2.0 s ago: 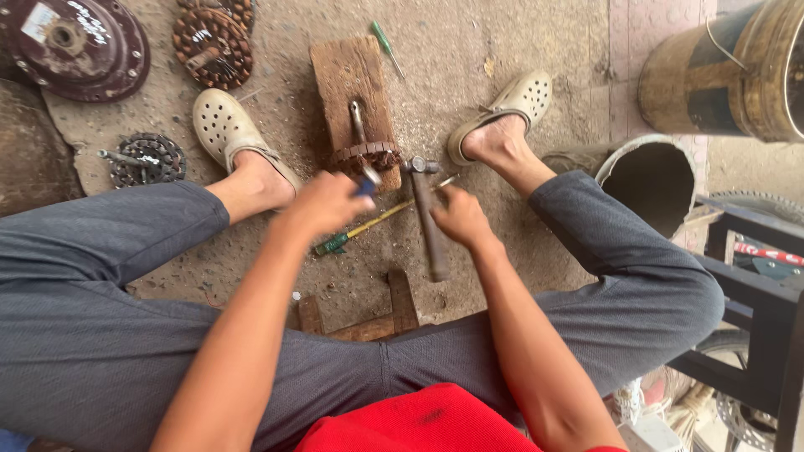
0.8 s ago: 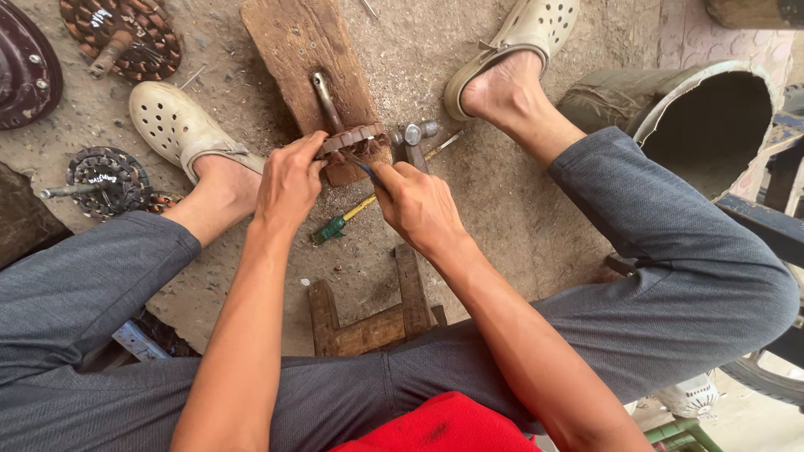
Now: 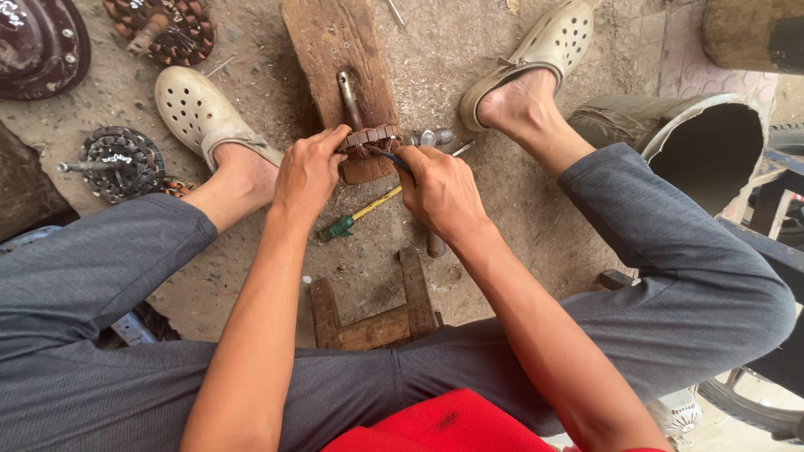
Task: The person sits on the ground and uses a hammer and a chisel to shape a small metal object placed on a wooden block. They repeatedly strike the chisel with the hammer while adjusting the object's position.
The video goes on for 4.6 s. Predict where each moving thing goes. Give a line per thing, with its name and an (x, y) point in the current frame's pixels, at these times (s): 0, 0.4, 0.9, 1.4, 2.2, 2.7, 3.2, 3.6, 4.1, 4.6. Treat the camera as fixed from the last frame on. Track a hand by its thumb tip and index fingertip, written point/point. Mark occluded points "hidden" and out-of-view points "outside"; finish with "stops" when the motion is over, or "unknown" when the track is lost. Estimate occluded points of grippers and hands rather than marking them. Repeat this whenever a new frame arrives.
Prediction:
ball-peen hammer with wooden handle: (430, 143) (430, 143) (430, 143) (430, 143) (472, 159) (510, 200) (499, 165) (442, 159) (439, 168) (439, 166)
blue-handled chisel: (392, 158) (374, 151) hidden hidden (378, 146) (382, 143) (386, 145) (367, 116) (368, 162) (405, 211)
toothed motor stator with shaft: (368, 139) (365, 140) (368, 142) (369, 139) (393, 137) stops
left hand: (339, 155)/(347, 125) (340, 152)/(350, 123) (345, 154)/(356, 124) (370, 152)/(379, 137) (375, 155)/(385, 124) (375, 172)/(390, 155) (389, 156)/(389, 141) (379, 117)/(364, 125) (370, 175)/(361, 159) (381, 224)/(387, 202)
right hand: (401, 165)/(401, 156) (397, 158)/(386, 153) (392, 163)/(399, 153) (383, 167)/(387, 139) (474, 194)/(480, 209) (489, 265)/(486, 259) (498, 233)/(494, 237) (441, 188)/(461, 193) (439, 177)/(451, 170) (405, 206)/(404, 200)

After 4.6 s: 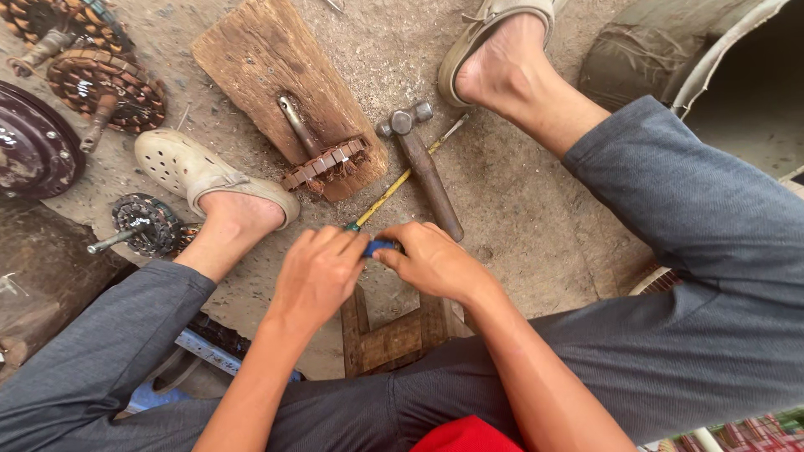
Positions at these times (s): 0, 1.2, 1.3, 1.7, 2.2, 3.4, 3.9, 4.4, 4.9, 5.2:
ball-peen hammer with wooden handle: (425, 169) (425, 169) (425, 169) (425, 169) (427, 167) (433, 290) (453, 205) (459, 159) (447, 190) (447, 190)
blue-handled chisel: (379, 247) (354, 201) (360, 200) (366, 189) (340, 198) (370, 201) (325, 194) (322, 182) (395, 204) (361, 189)
toothed motor stator with shaft: (327, 164) (349, 160) (358, 171) (356, 153) (351, 173) (352, 188) (342, 180) (342, 180) (342, 180) (326, 155)
left hand: (361, 261)/(362, 237) (362, 198)/(330, 151) (362, 185)/(344, 145) (358, 177)/(344, 143) (349, 185)/(337, 149) (363, 182)/(348, 156) (340, 181)/(336, 165) (347, 200)/(335, 228) (338, 196)/(302, 172) (319, 187)/(290, 145)
right hand: (369, 252)/(374, 237) (359, 204)/(357, 180) (359, 210)/(357, 183) (429, 179)/(480, 152) (412, 204)/(452, 183) (460, 321)/(490, 304) (463, 257)/(491, 253) (466, 194)/(481, 164) (383, 213)/(386, 200) (373, 209)/(365, 189)

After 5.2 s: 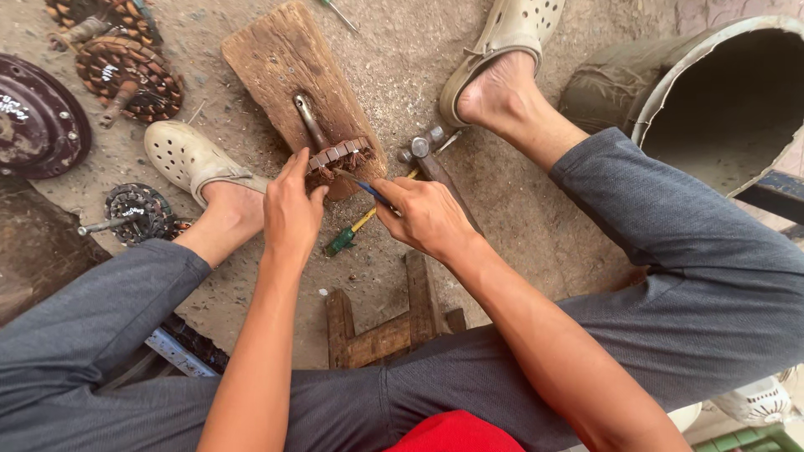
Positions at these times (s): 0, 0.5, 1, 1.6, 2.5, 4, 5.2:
blue-handled chisel: (369, 190) (336, 188) hidden hidden (374, 166) (436, 227) (409, 202)
toothed motor stator with shaft: (338, 158) (342, 158) (357, 164) (356, 165) (352, 175) (364, 174) (370, 171)
left hand: (326, 190)/(303, 149) (314, 205)/(306, 149) (350, 199)/(331, 157) (355, 196)/(320, 150) (336, 207)/(327, 151) (349, 182)/(341, 170) (359, 178)/(352, 153)
right hand: (379, 210)/(373, 190) (360, 220)/(353, 194) (345, 213)/(338, 180) (383, 217)/(368, 192) (369, 166)/(368, 153) (459, 235)/(451, 227) (423, 219)/(423, 207)

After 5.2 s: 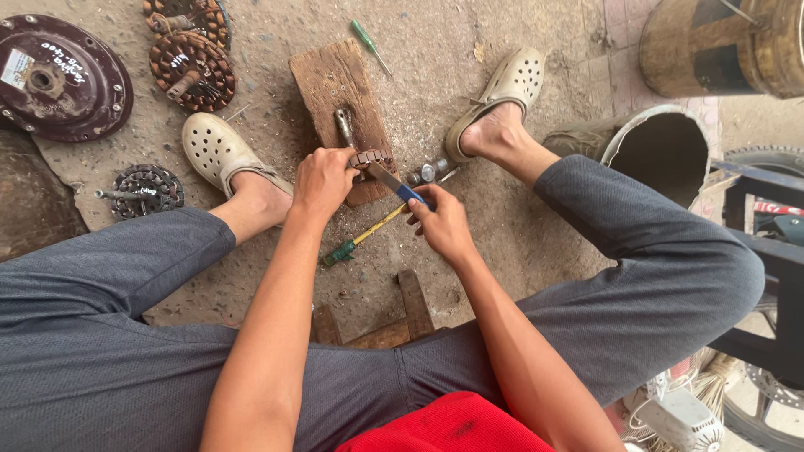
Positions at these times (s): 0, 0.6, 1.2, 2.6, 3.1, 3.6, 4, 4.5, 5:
ball-peen hammer with wooden handle: (430, 178) (430, 178) (430, 178) (430, 178) (430, 178) (431, 169) (460, 134) (442, 147) (491, 167)
blue-handled chisel: (401, 187) (424, 173) (391, 175) (362, 168) (359, 169) (358, 183) (374, 169) (379, 153) (380, 164)
toothed motor stator with shaft: (368, 162) (367, 157) (364, 160) (361, 168) (351, 156) (373, 159) (369, 160) (366, 149) (366, 160)
left hand: (354, 171)/(352, 149) (350, 166)/(352, 143) (350, 169)/(350, 145) (354, 179)/(359, 163) (348, 170)/(357, 154) (351, 176)/(371, 147) (362, 171)/(377, 150) (365, 154)/(371, 135) (365, 171)/(369, 162)
right hand: (413, 200)/(411, 195) (431, 188)/(426, 174) (406, 192)/(401, 177) (376, 165)/(366, 159) (381, 173)/(386, 135) (422, 218)/(447, 218) (459, 218)/(458, 230) (464, 244)/(482, 221) (473, 250)/(483, 244)

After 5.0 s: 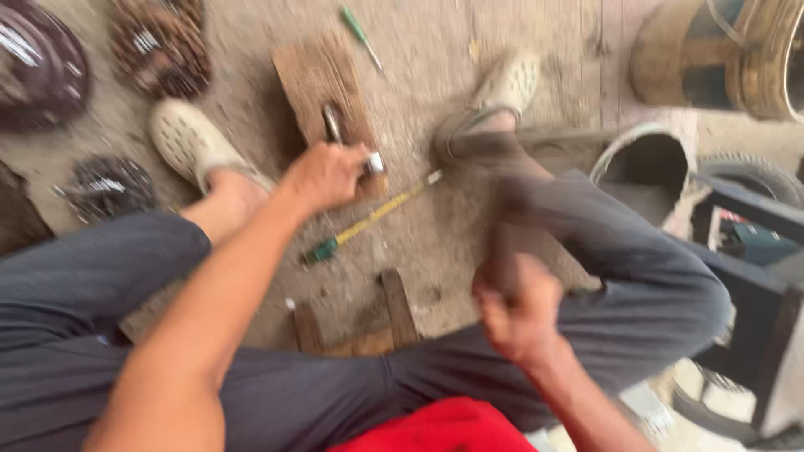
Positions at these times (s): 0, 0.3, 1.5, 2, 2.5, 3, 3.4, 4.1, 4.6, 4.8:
ball-peen hammer with wooden handle: (506, 220) (570, 187) (424, 215) (439, 207) (466, 220) (565, 233) (551, 242) (535, 234) (525, 233) (504, 224)
blue-handled chisel: (373, 163) (372, 155) hidden (367, 162) (365, 168) (355, 163) (340, 125) (338, 96) (372, 144) (389, 145)
toothed motor stator with shaft: (358, 158) (358, 149) (359, 149) (360, 152) (365, 157) (382, 163) (385, 159) (385, 159) (385, 159) (370, 148)
left hand: (357, 171)/(362, 160) (357, 173)/(366, 159) (353, 165)/(365, 143) (353, 171)/(368, 143) (353, 175)/(367, 153) (356, 182)/(360, 148) (354, 145)/(345, 140) (355, 113)/(338, 131) (370, 145)/(359, 148) (382, 156)/(384, 123)
right hand: (470, 273)/(478, 264) (479, 274)/(495, 261) (450, 272)/(468, 248) (451, 283)/(473, 259) (448, 284)/(471, 258) (547, 290)/(532, 287) (539, 288)/(527, 291) (523, 278)/(519, 288) (511, 276)/(510, 287) (499, 281)/(505, 276)

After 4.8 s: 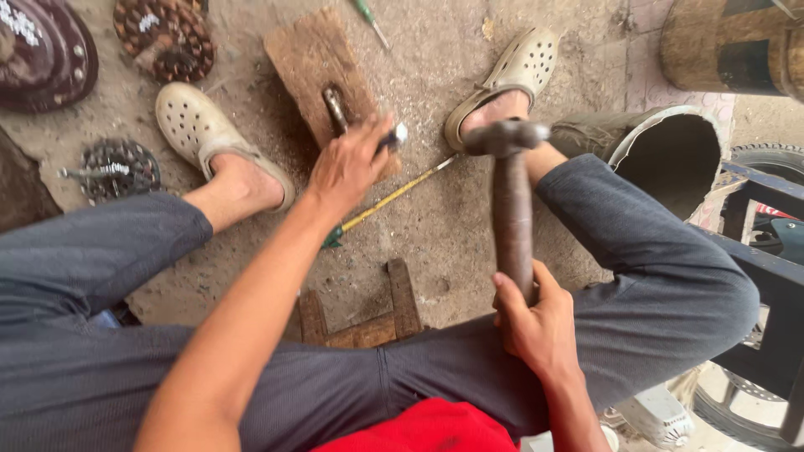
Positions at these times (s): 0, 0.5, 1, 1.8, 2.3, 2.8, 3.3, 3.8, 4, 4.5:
ball-peen hammer with wooden handle: (511, 220) (502, 184) (558, 230) (563, 241) (543, 228) (473, 208) (460, 209) (451, 194) (450, 207) (424, 231)
blue-handled chisel: (393, 137) (386, 140) (370, 142) (318, 97) (374, 147) (384, 124) (391, 128) (312, 73) (294, 56) (418, 242)
left hand: (386, 148)/(388, 114) (378, 161)/(379, 119) (377, 143)/(375, 134) (341, 110)/(339, 107) (373, 135)/(370, 135) (374, 136)/(365, 133) (379, 142)/(366, 116) (341, 78)/(356, 102) (320, 70)/(324, 106) (391, 243)/(390, 248)
right hand: (503, 280)/(510, 275) (470, 267)/(491, 257) (529, 296)/(524, 298) (542, 287)/(531, 287) (522, 276)/(521, 287) (460, 288)/(472, 279) (457, 270)/(475, 254) (446, 233)/(450, 240) (445, 226)/(454, 240) (424, 261)/(426, 214)

